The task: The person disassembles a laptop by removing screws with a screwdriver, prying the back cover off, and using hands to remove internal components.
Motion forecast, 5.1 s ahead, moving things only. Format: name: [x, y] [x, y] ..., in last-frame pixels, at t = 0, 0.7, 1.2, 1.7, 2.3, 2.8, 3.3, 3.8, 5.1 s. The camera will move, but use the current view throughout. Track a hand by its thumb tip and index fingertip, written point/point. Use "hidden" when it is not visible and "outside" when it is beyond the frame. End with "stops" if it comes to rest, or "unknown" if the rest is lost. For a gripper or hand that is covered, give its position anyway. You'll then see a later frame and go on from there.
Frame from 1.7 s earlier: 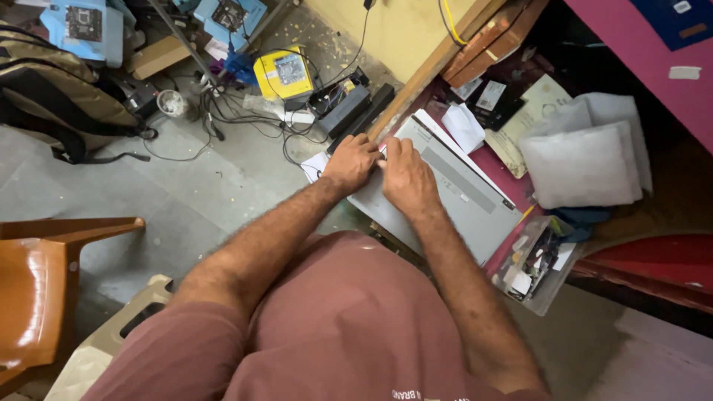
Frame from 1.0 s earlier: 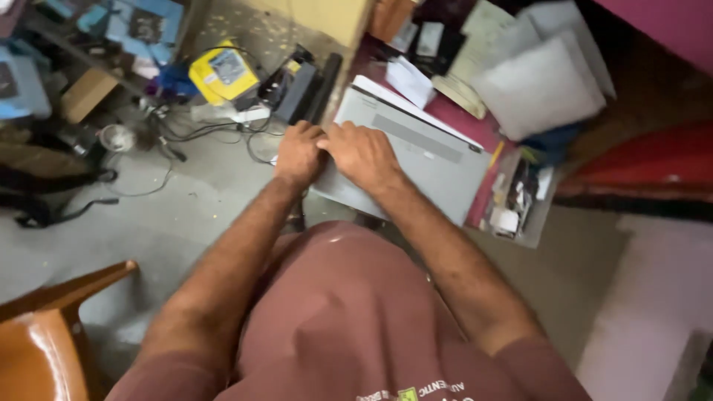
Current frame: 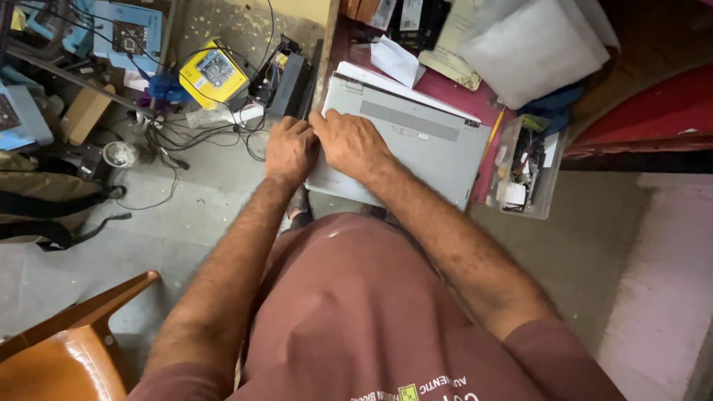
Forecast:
small black screwdriver: hidden hidden [362, 157] [456, 196] [457, 195] [452, 181] [498, 98] [500, 88] [384, 64]
left hand: [316, 140]/[317, 139] [313, 140]/[314, 135] [313, 133]/[312, 132] [382, 180]/[382, 175] [445, 186]/[446, 179] [431, 177]/[435, 171] [312, 195]/[309, 192] [266, 229]/[260, 232] [289, 230]/[275, 216]
right hand: [324, 139]/[318, 122] [329, 136]/[314, 117] [361, 163]/[358, 148] [469, 196]/[466, 194] [442, 188]/[435, 184] [431, 178]/[426, 178] [489, 97]/[492, 96] [490, 87]/[495, 86] [380, 68]/[378, 56]

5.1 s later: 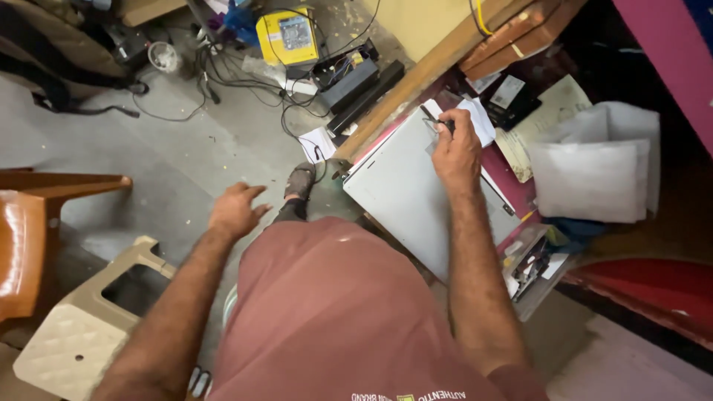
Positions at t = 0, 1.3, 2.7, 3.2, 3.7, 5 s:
small black screwdriver: [446, 124] [427, 119] [426, 110] [431, 109] [376, 179] hidden
left hand: [269, 207]/[263, 187] [238, 240]/[228, 234] [397, 150]/[403, 120] [349, 174]/[346, 158] [348, 185]/[351, 164] [337, 183]/[341, 164]
right hand: [441, 125]/[446, 115] [426, 125]/[425, 102] [422, 116]/[428, 104] [426, 111]/[431, 96] [374, 182]/[379, 173] [334, 202]/[325, 191]

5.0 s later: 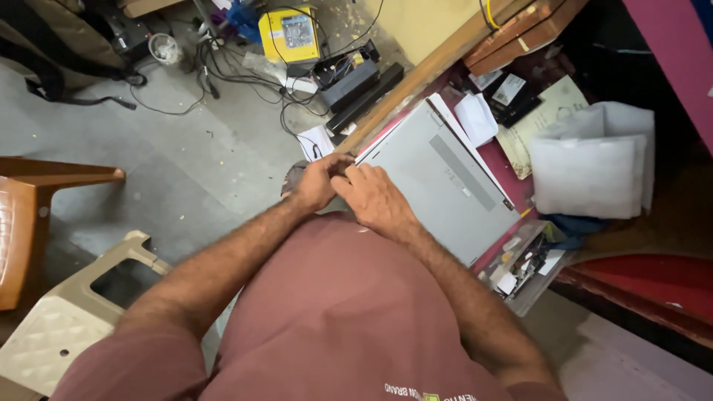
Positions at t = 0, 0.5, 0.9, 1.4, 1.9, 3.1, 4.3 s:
right hand: [351, 196]/[342, 184] [356, 194]/[349, 183] [352, 188]/[346, 181] [353, 191]/[348, 182] [356, 190]/[358, 178] [372, 191]/[365, 174] [355, 190]/[357, 173]

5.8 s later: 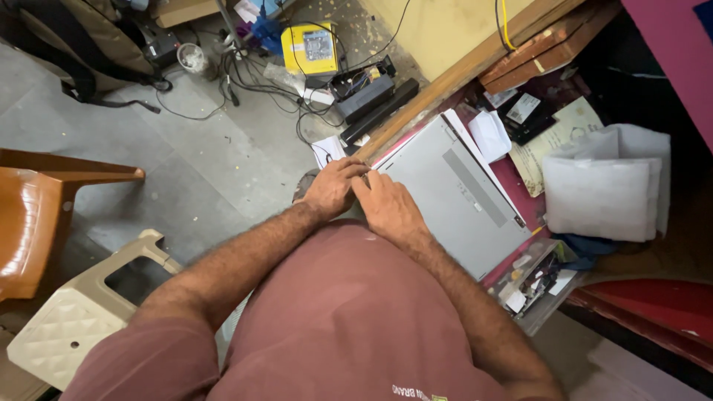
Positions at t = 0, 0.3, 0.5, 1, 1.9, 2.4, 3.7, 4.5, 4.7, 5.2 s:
small black screwdriver: hidden hidden hidden hidden hidden hidden [450, 237] [512, 232] [504, 214] [501, 207]
left hand: [355, 192]/[367, 181] [356, 192]/[367, 180] [355, 190]/[366, 179] [355, 190]/[365, 179] [357, 189]/[367, 177] [354, 188]/[365, 178] [428, 211]/[425, 212] [395, 187]/[391, 185] [330, 161]/[326, 157] [228, 196]/[219, 196]
right hand: [363, 203]/[360, 188] [362, 201]/[358, 189] [366, 198]/[359, 188] [360, 196]/[363, 187] [369, 201]/[363, 185] [367, 201]/[358, 186] [439, 221]/[447, 215] [507, 224]/[507, 222] [500, 210]/[500, 211] [495, 201]/[497, 200]

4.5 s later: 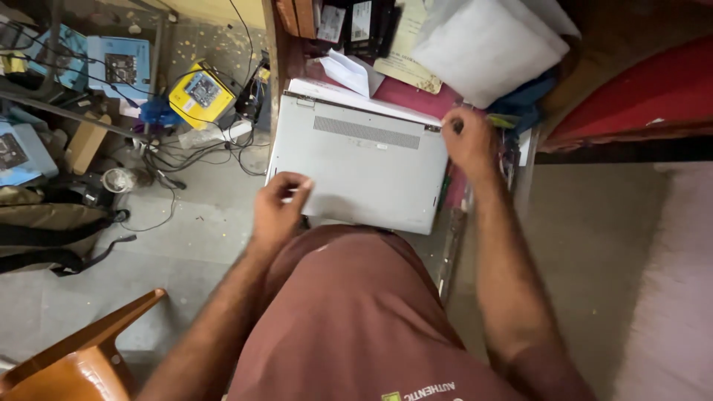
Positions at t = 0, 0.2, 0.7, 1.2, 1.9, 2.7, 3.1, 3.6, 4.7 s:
small black screwdriver: [458, 126] [453, 106] [447, 101] [471, 173] [451, 218] [457, 216] [456, 209] [457, 205] [450, 143]
silver laptop: [359, 163] [359, 163] [359, 163] [359, 163] [372, 168] [372, 179] [372, 180] [375, 184] [352, 170]
left hand: [309, 186]/[306, 185] [249, 204]/[244, 204] [221, 278]/[217, 282] [271, 190]/[264, 180] [304, 176]/[284, 158] [311, 151]/[297, 121] [333, 151]/[313, 120] [341, 150]/[309, 111] [372, 165]/[354, 114]
right hand: [446, 123]/[447, 120] [446, 106]/[447, 106] [436, 100]/[439, 97] [458, 163]/[467, 156] [435, 208]/[450, 203] [441, 209]/[456, 201] [439, 203]/[456, 193] [441, 199]/[461, 187] [441, 144]/[452, 140]

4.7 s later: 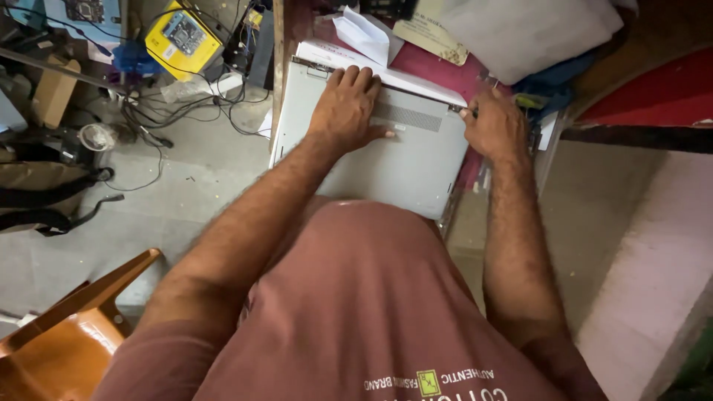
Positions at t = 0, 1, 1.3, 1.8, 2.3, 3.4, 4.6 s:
small black screwdriver: [472, 113] [468, 209] [467, 218] [472, 207] [471, 205] [436, 154] [303, 71]
silver laptop: [370, 140] [379, 142] [388, 138] [390, 129] [383, 128] [366, 138] [346, 147]
left hand: [390, 135]/[373, 78] [336, 130]/[332, 96] [285, 161]/[274, 140] [281, 177]/[282, 157] [290, 183]/[286, 159] [301, 195]/[282, 162] [309, 200]/[281, 156]
right hand: [463, 114]/[475, 109] [452, 202]/[459, 194] [447, 213]/[459, 199] [451, 205]/[463, 190] [450, 201]/[464, 193] [416, 154]/[427, 130] [293, 75]/[293, 63]

